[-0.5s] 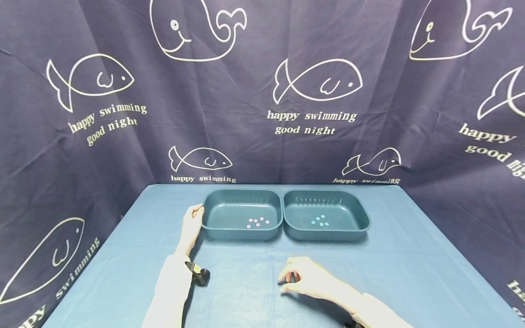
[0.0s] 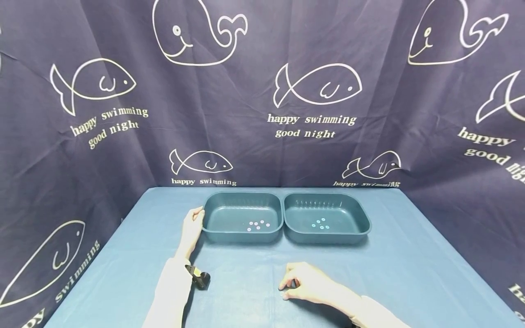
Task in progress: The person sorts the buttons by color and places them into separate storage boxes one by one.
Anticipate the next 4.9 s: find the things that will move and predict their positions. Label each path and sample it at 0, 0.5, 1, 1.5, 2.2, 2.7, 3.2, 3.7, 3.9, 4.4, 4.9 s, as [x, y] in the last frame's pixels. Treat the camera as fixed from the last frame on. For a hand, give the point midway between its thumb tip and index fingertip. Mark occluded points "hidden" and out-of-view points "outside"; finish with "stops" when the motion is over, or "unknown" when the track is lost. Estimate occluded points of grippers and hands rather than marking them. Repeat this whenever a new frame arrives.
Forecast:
small blue button: [282, 293] [283, 294] [284, 294] [284, 290] [298, 257] [306, 244] [312, 228] [311, 218] [310, 217] [309, 217] [305, 224]
right hand: [286, 296] [286, 299] [288, 299] [290, 292] [304, 260] [313, 245] [318, 230] [317, 221] stops

